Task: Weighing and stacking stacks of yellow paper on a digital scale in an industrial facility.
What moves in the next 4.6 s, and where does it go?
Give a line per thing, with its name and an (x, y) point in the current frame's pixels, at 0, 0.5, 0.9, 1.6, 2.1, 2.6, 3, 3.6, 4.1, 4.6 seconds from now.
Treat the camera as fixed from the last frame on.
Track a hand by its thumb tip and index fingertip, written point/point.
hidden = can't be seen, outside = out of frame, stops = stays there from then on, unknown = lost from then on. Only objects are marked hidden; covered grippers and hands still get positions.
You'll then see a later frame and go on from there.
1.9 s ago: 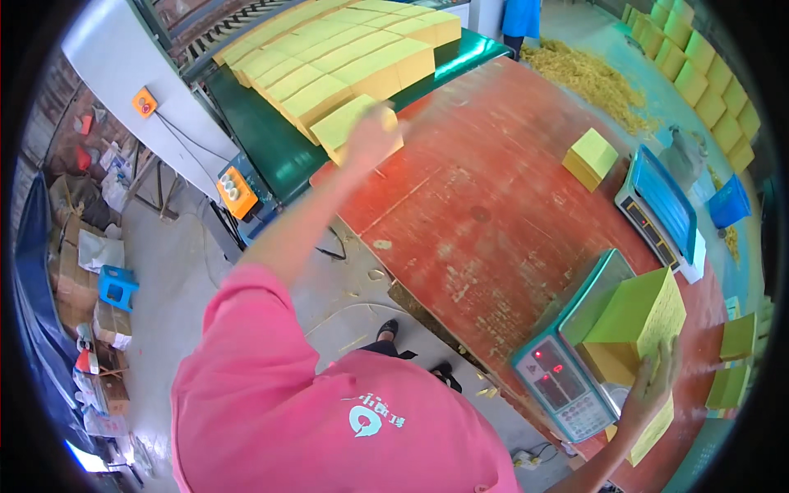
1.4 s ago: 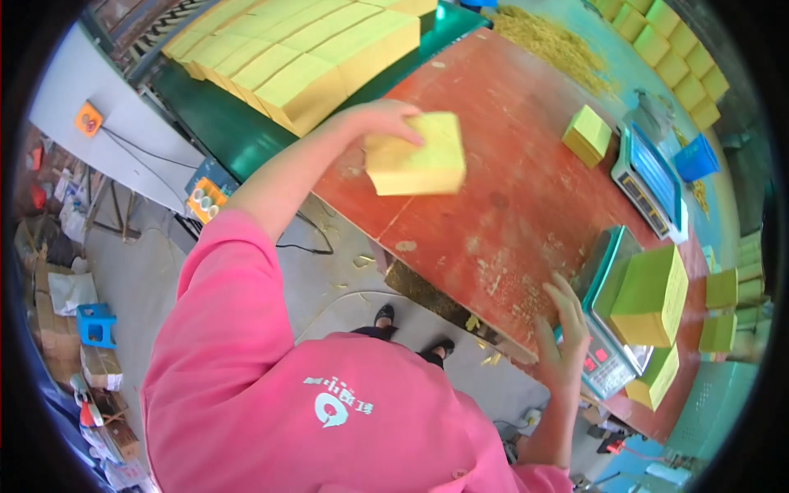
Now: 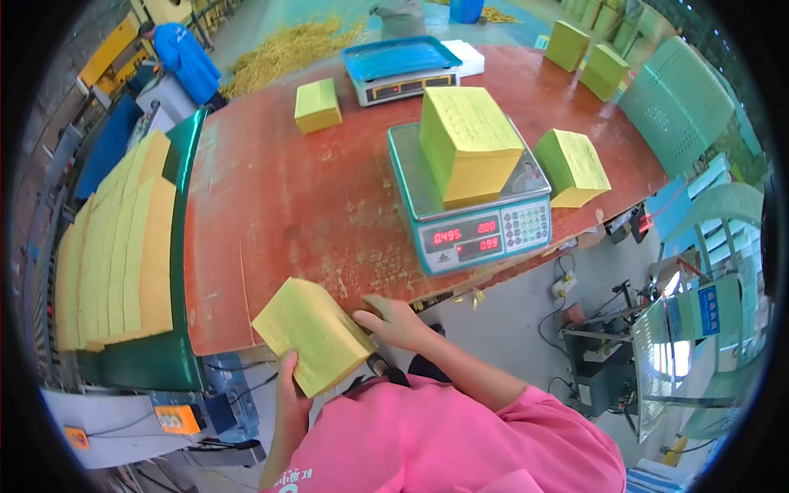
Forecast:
thick yellow paper stack: (313, 335) (484, 102) (500, 86) (486, 88) (474, 89) (477, 118) stops
left hand: (294, 358)/(304, 342) (389, 126)/(390, 104) (450, 44)/(445, 62) (430, 53)/(428, 72) (422, 109)/(422, 107) (298, 191)/(307, 182) (284, 286)/(270, 279) (297, 253)/(294, 245) (425, 120)/(424, 98) (468, 82)/(467, 51)
right hand: (352, 321)/(360, 299) (500, 121)/(478, 121) (499, 85)/(485, 102) (489, 91)/(476, 108) (491, 101)/(468, 105) (538, 129)/(518, 120) (539, 276)/(529, 270) (535, 277)/(526, 269) (559, 248)/(549, 243) (554, 251)/(545, 250)

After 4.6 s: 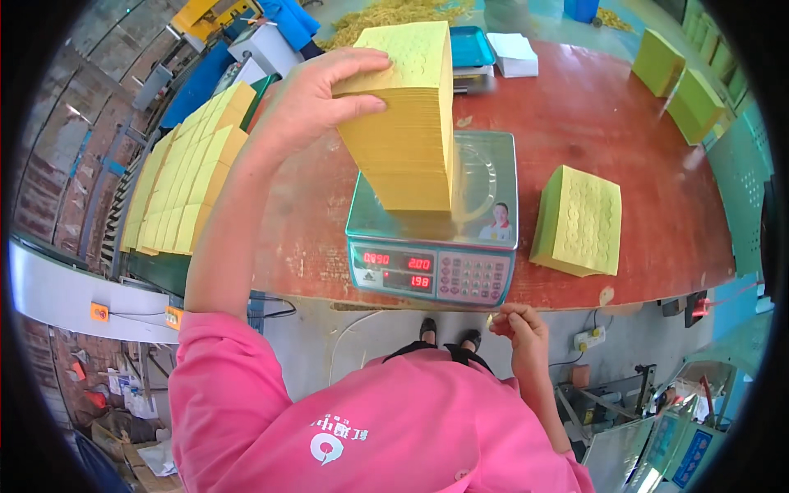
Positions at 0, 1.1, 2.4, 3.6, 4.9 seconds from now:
thin bundle of yellow paper: (401, 55) (474, 252) (612, 253) (611, 242) (611, 242)
few yellow paper sheets: hidden hidden hidden (393, 60) (629, 248)
left hand: (372, 103)/(385, 62) (404, 328)/(421, 300) (616, 244)/(618, 223) (380, 102)/(383, 75) (469, 246)/(467, 204)
right hand: (513, 315)/(503, 309) (476, 297)/(496, 249) (631, 258)/(638, 237) (518, 283)/(514, 264) (642, 258)/(644, 234)

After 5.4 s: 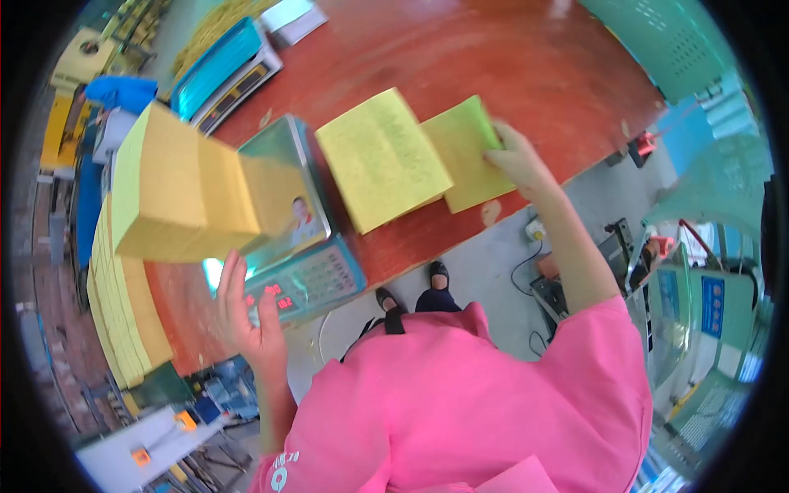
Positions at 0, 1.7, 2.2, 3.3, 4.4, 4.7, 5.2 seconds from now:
thick yellow paper stack: (160, 185) (160, 185) (160, 185) (160, 185) (179, 221) (193, 220) (221, 99)
thick yellow paper stack: (228, 197) (228, 197) (228, 197) (228, 197) (262, 226) (279, 231) (393, 73)
few yellow paper sheets: (469, 154) (418, 193) hidden hidden hidden hidden hidden
few yellow paper sheets: hidden (110, 197) (381, 187) (481, 159) stops
left hand: (257, 294)/(242, 260) (133, 216)/(129, 214) (304, 319)/(280, 295) (208, 311)/(183, 292) (145, 213)/(174, 200) (153, 211)/(181, 199) (127, 137)/(158, 98)
right hand: (487, 156)/(478, 125) (351, 253)/(329, 234) (435, 206)/(437, 145) (523, 141)/(519, 109) (309, 264)/(306, 253) (308, 253)/(298, 258) (410, 104)/(396, 72)

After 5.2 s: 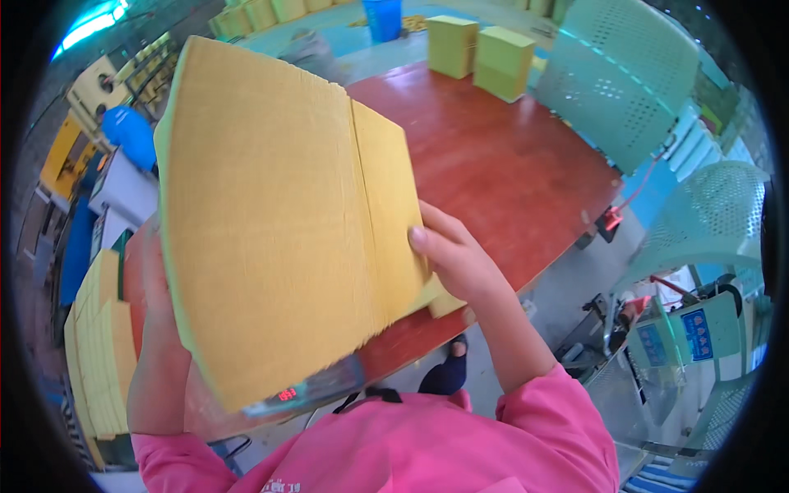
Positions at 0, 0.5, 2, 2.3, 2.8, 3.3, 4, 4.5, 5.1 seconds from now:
thick yellow paper stack: (265, 222) (463, 108) (480, 61) stops
thick yellow paper stack: (388, 210) (493, 149) (491, 87) stops
thick yellow paper stack: (129, 408) (129, 408) (129, 408) (129, 408) (129, 408) (140, 406) (206, 442) (191, 342) (221, 310)
left hand: (170, 225)/(196, 198) (463, 98)/(461, 113) (494, 166)/(477, 130) (235, 434)/(215, 412) (159, 468)/(153, 459) (118, 402)/(120, 402) (173, 438)/(165, 423) (189, 350)/(199, 324) (199, 366)/(221, 356)
right hand: (404, 238)/(389, 207) (502, 125)/(491, 131) (514, 140)/(508, 136) (455, 129)/(440, 122) (257, 451)/(247, 451) (222, 453)/(220, 454) (225, 465)/(219, 449) (186, 428)/(174, 377) (234, 343)/(207, 309)

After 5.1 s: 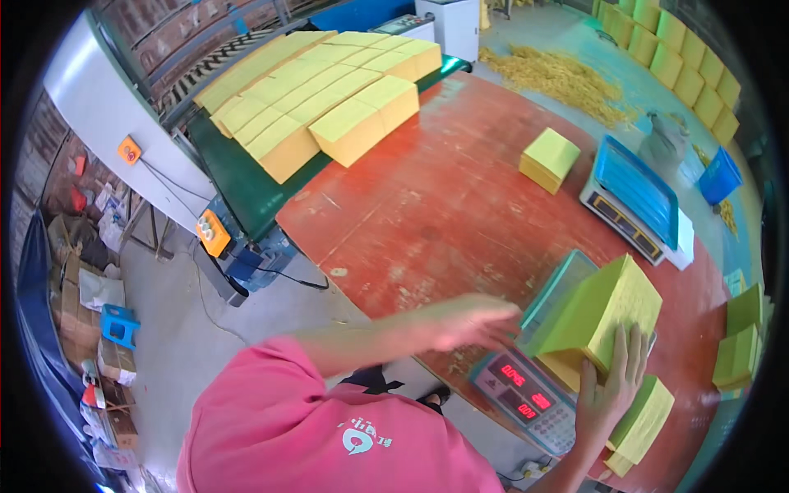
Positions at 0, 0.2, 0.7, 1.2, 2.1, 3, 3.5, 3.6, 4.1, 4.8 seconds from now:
thick yellow paper stack: (602, 323) (579, 358) stops
thick yellow paper stack: (348, 132) (348, 132) (359, 141) (396, 314) (368, 321) (669, 305) (663, 320) (665, 324) (656, 309) (673, 315)
left hand: (510, 307)/(520, 316) (375, 151)/(357, 130) (352, 116)/(348, 123) (430, 293)/(454, 278) (344, 337)/(355, 322) (675, 252)/(651, 263) (663, 265)/(637, 271) (665, 269)/(639, 273) (629, 238)/(616, 242) (449, 243)/(463, 239)
right hand: (594, 367)/(624, 332) (591, 368)/(630, 332) (401, 323)/(411, 296) (423, 316)/(449, 293) (384, 342)/(412, 326) (682, 319)/(663, 311) (667, 322)/(649, 318) (668, 322)/(648, 318) (658, 325)/(646, 312) (630, 419)/(629, 397)

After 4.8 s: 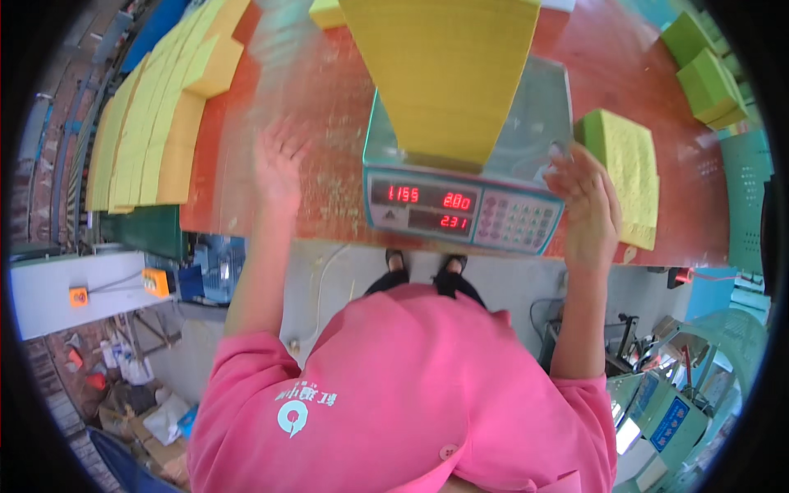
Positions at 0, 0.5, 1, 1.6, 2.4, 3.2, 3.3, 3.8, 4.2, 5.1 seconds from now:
few yellow paper sheets: hidden hidden hidden outside outside (550, 117) (644, 172) (655, 219) (632, 199) (630, 199)
left hand: (262, 130)/(283, 116) (298, 213)/(309, 210) (280, 167)/(294, 163) (420, 5)/outside outside (431, 236)/(453, 215) (461, 265)/(479, 236) (591, 247)/(588, 232) (604, 234)/(603, 224) (602, 235)/(600, 219)
right hand: (595, 175)/(577, 150) (558, 239)/(546, 223) (532, 266)/(525, 247) (491, 272)/(485, 258) (470, 280)/(464, 268) (560, 209)/(588, 149) (631, 260)/(659, 227) (658, 249)/(661, 228) (642, 221)/(642, 202) (644, 232)/(650, 218)

